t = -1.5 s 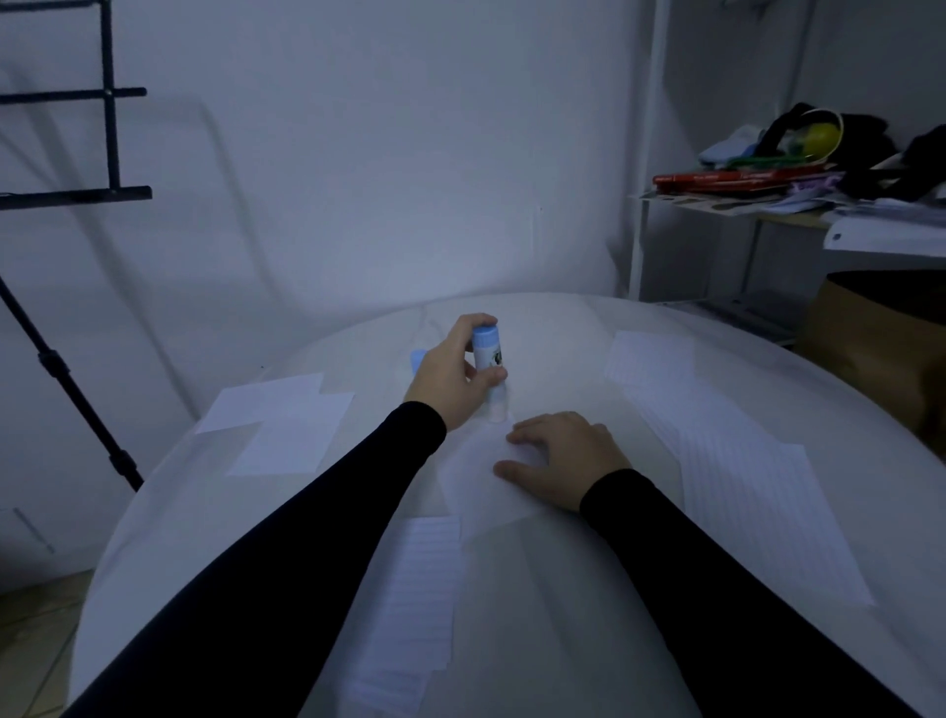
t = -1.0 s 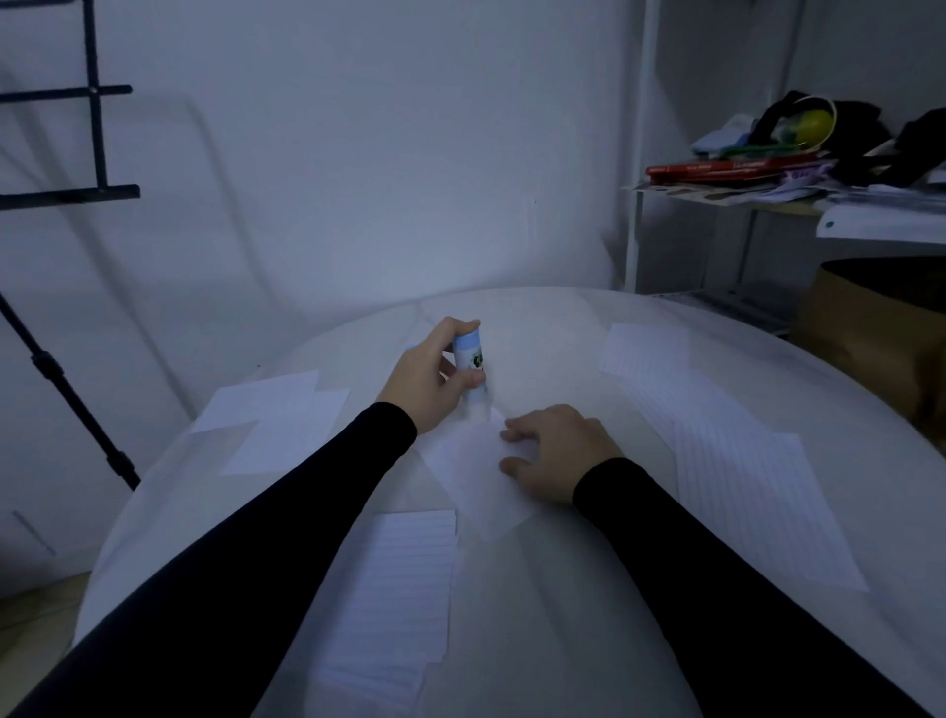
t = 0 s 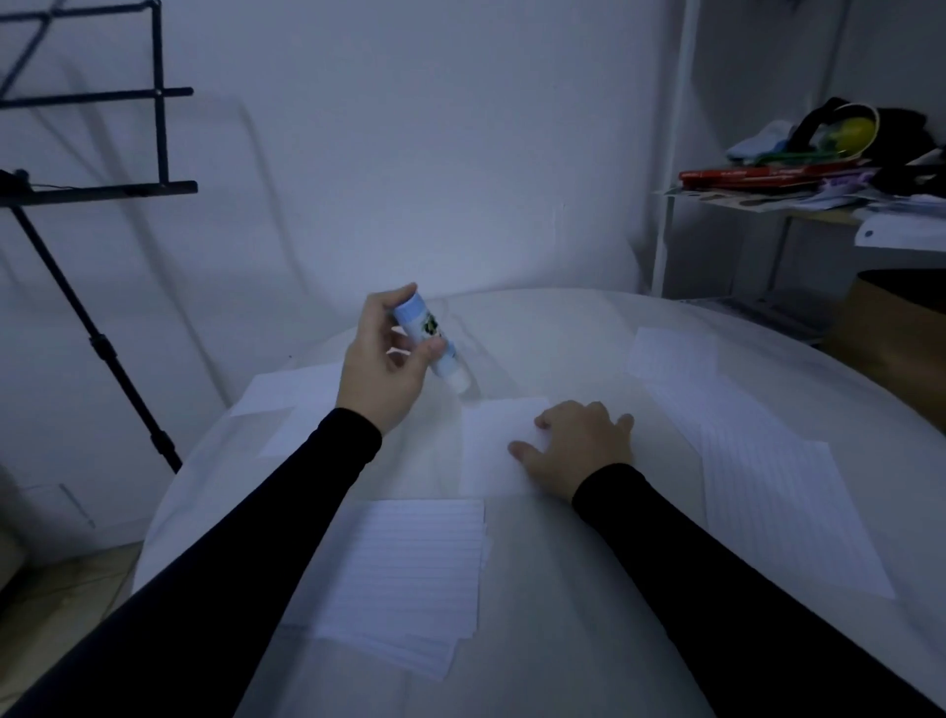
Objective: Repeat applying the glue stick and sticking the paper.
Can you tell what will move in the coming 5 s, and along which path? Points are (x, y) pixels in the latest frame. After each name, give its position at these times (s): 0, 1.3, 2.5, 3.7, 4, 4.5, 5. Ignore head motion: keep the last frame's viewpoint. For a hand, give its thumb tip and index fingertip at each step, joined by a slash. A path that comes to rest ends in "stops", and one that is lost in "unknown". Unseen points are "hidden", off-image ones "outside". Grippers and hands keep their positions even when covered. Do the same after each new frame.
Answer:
blue and white glue stick: (433, 342) (471, 411) (409, 371) (415, 384) stops
small plain white paper: (511, 447) (526, 438) (498, 436) (511, 466) stops
lined paper sheet: (791, 512) (791, 512) (791, 512) (791, 512) (791, 512) (782, 490) (626, 452)
left hand: (439, 337)/(416, 293) (482, 412)/(486, 365) (406, 364)/(396, 375) (525, 383)/(492, 353) (748, 527)/(695, 458) (719, 511)/(682, 457) (572, 441)/(562, 423)
right hand: (517, 436)/(538, 419) (515, 449)/(529, 422) (518, 451)/(530, 421) (601, 421)/(602, 401) (761, 444)/(773, 406) (765, 446)/(764, 426) (659, 391)/(682, 349)

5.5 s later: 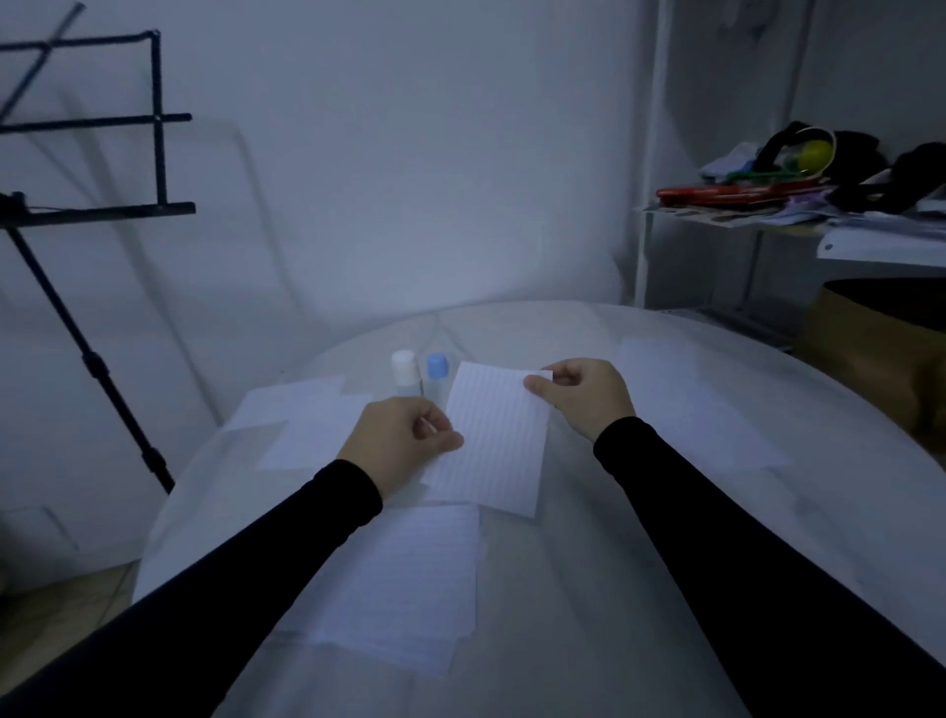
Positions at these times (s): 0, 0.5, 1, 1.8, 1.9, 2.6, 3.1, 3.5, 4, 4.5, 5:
lined paper sheet: (491, 438) (483, 445) (484, 456) (483, 458) (485, 457) (503, 450) (500, 451) (498, 450) (495, 452) (497, 450) (528, 464)
left hand: (463, 439)/(447, 438) (457, 452)/(448, 443) (457, 459)/(449, 452) (468, 470)/(445, 469) (461, 466)/(444, 467) (500, 470)/(472, 450) (489, 478)/(481, 443) (479, 475)/(443, 440) (479, 486)/(436, 455) (473, 492)/(440, 435) (511, 464)/(502, 435)
right hand: (528, 379)/(536, 380) (518, 394)/(528, 393) (518, 411)/(527, 403) (494, 437)/(496, 411) (504, 437)/(509, 411) (520, 448)/(529, 417) (517, 455)/(528, 423) (521, 448)/(556, 435) (517, 459)/(543, 406) (517, 446)/(549, 378) (555, 451)/(561, 405)

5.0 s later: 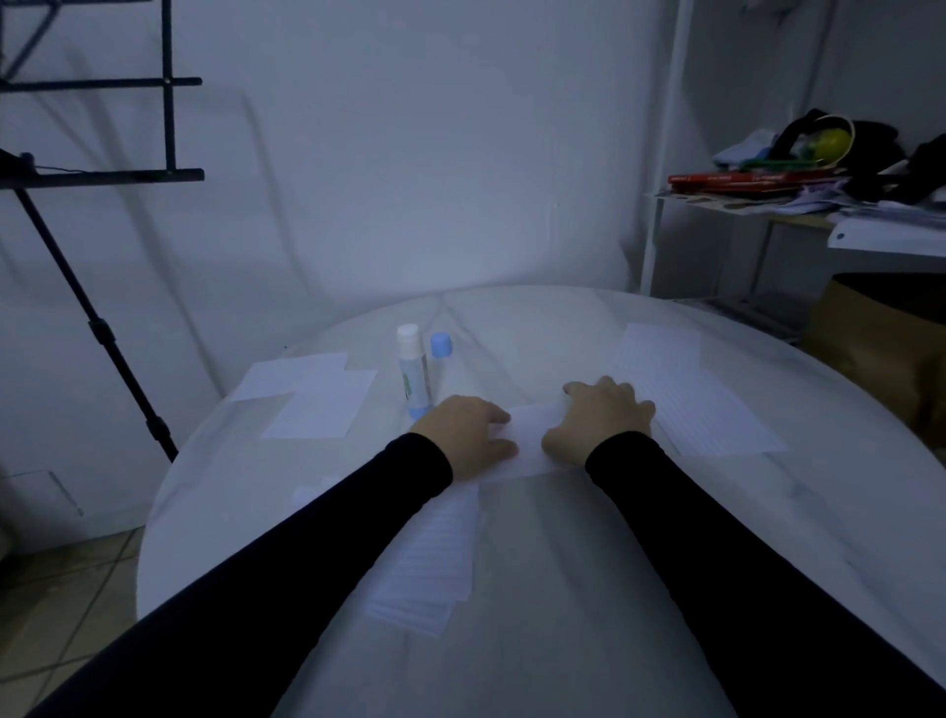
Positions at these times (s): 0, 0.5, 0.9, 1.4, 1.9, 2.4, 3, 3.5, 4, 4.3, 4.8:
lined paper sheet: (529, 440) (510, 441) (510, 442) (499, 440) (505, 442) (504, 440) (501, 432) (489, 422) (449, 417) (410, 462) (362, 540)
left hand: (512, 441)/(504, 413) (485, 433)/(481, 415) (512, 453)/(505, 416) (448, 445)/(413, 433) (460, 446)/(416, 441) (463, 445)/(420, 444) (466, 454)/(465, 434) (439, 374)/(432, 411) (433, 407)/(412, 389) (377, 452)/(362, 413) (337, 510)/(334, 454)
right hand: (556, 430)/(564, 386) (526, 439)/(532, 406) (523, 444)/(506, 421) (547, 444)/(535, 419) (529, 473)/(526, 427) (529, 473)/(528, 426) (520, 455)/(528, 425) (547, 401)/(530, 399) (551, 422)/(519, 394) (485, 434)/(483, 421) (436, 495)/(437, 449)

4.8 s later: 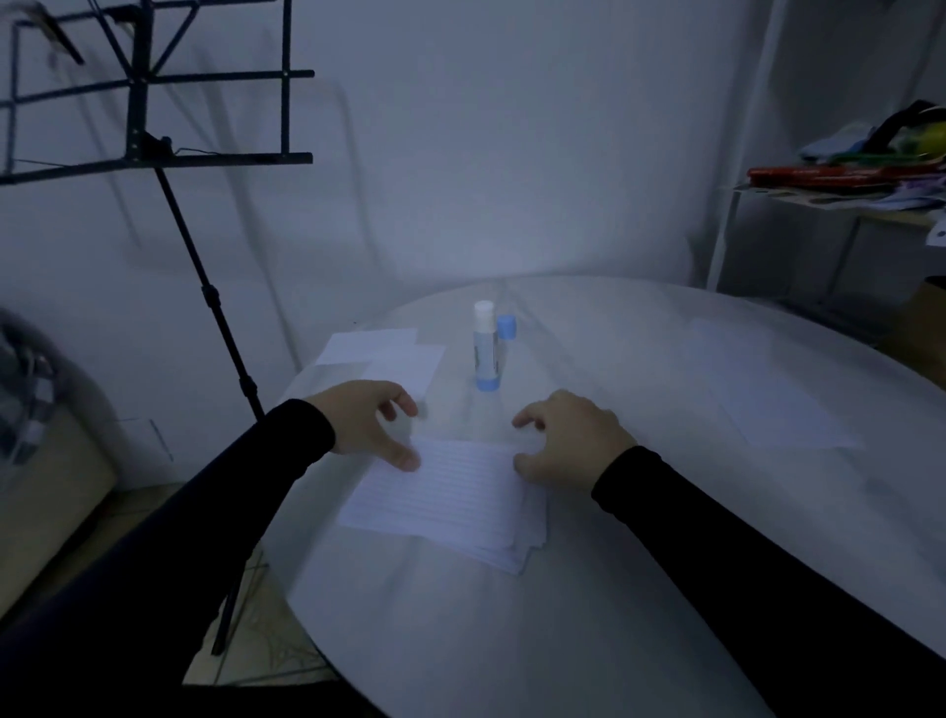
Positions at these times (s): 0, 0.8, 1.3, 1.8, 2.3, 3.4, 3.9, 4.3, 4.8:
blue and white glue stick: (486, 346) (486, 346) (486, 346) (526, 351) (595, 344) (513, 314) (563, 326) (574, 330) (561, 333)
lined paper sheet: (439, 491) (442, 494) (462, 505) stops
small plain white paper: (405, 370) (405, 370) (400, 368) (438, 378) (556, 389) (557, 402) (567, 405) stops
left hand: (420, 462)/(415, 415) (436, 486)/(439, 456) (416, 385)/(393, 368) (454, 397)/(439, 382) (580, 414)/(552, 392) (517, 295)/(509, 292) (577, 312)/(563, 295) (590, 317)/(573, 299) (573, 323)/(564, 302)
right hand: (510, 457)/(509, 418) (478, 489)/(487, 455) (465, 361)/(495, 333) (509, 358)/(520, 353) (574, 349)/(587, 343) (577, 411)/(570, 387) (566, 413)/(568, 383) (564, 411)/(567, 382) (556, 413)/(569, 384)

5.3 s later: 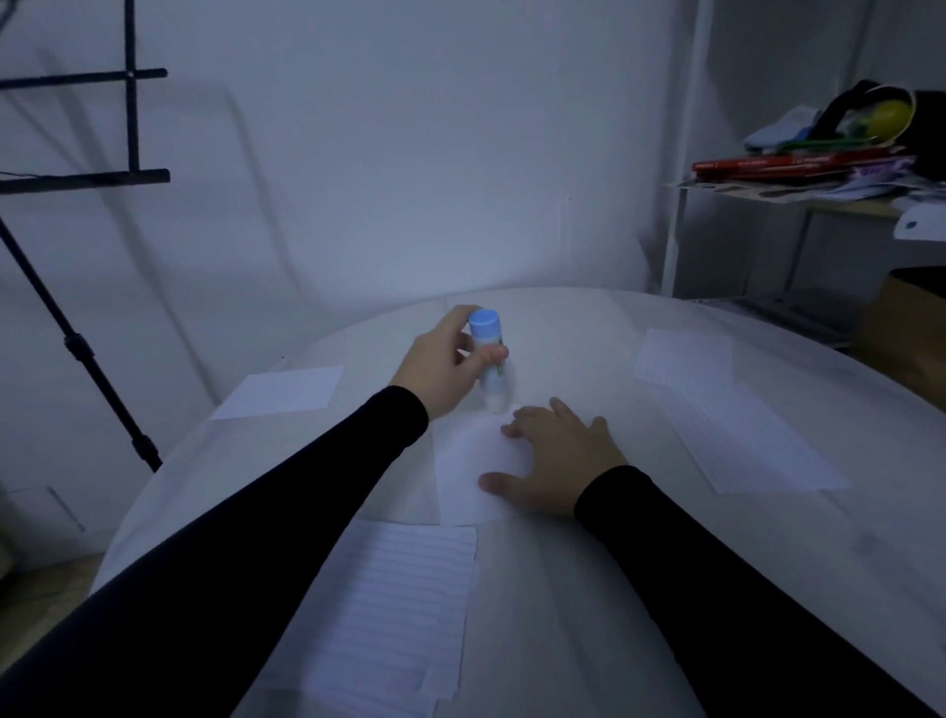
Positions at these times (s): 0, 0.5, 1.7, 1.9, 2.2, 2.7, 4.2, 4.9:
blue and white glue stick: (491, 360) (483, 365) (392, 335) (437, 368) (454, 404) (469, 432) (401, 402) (443, 386)
small plain white paper: (491, 468) (490, 468) (484, 441) (479, 442) (479, 441) (505, 440) (482, 438) (494, 454)
left hand: (504, 344)/(491, 322) (494, 351)/(485, 330) (388, 304)/(373, 306) (426, 327)/(416, 340) (460, 390)/(449, 366) (492, 424)/(482, 402) (421, 386)/(408, 372) (457, 371)/(443, 357)
right hand: (477, 473)/(501, 420) (479, 473)/(504, 423) (505, 426)/(512, 412) (508, 447)/(514, 403) (496, 456)/(511, 419) (492, 462)/(510, 423) (493, 462)/(511, 425) (493, 461)/(494, 436)

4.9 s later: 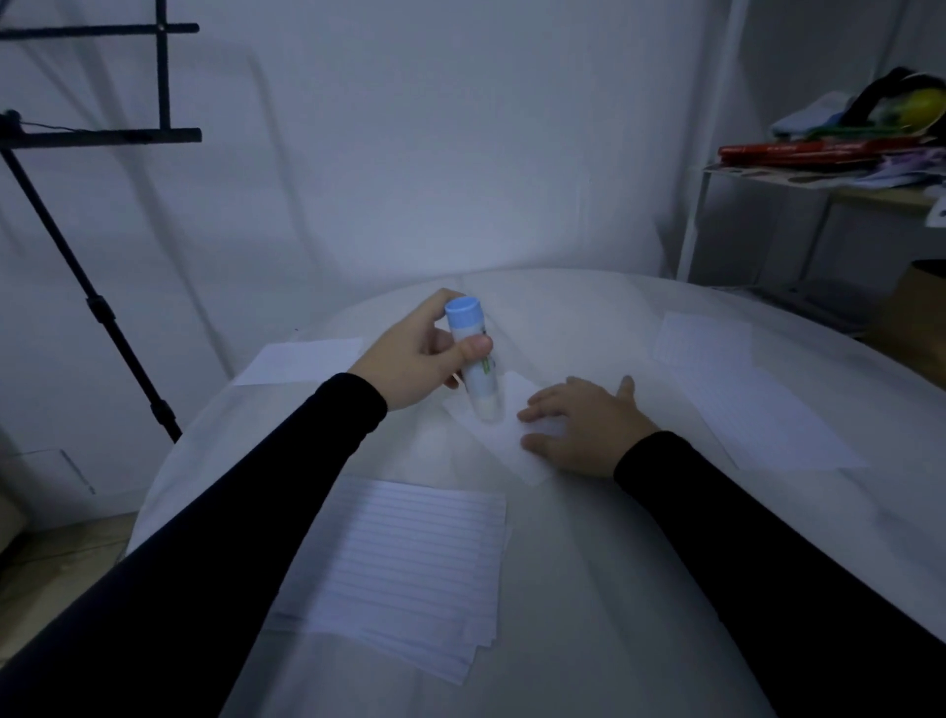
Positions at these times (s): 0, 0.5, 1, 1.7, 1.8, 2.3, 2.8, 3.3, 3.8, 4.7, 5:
blue and white glue stick: (475, 357) (530, 407) (529, 406) (442, 360) (435, 343) (452, 329) (485, 348) (498, 353) (487, 399) (483, 356) (494, 382)
small plain white paper: (517, 426) (549, 433) (549, 428) (521, 428) (516, 431) (537, 447) (540, 441) stops
left hand: (491, 341)/(475, 328) (551, 392)/(536, 375) (555, 390)/(537, 373) (463, 347)/(447, 333) (458, 325)/(435, 315) (474, 311)/(453, 299) (509, 334)/(486, 323) (515, 342)/(501, 329) (505, 395)/(493, 375) (503, 345)/(490, 324) (517, 368)/(508, 350)
right hand: (518, 433)/(517, 409) (533, 430)/(540, 403) (532, 430)/(541, 404) (535, 433)/(539, 406) (543, 434)/(533, 411) (519, 437)/(526, 411) (513, 451)/(503, 420) (513, 452)/(507, 418) (507, 472)/(508, 421) stops

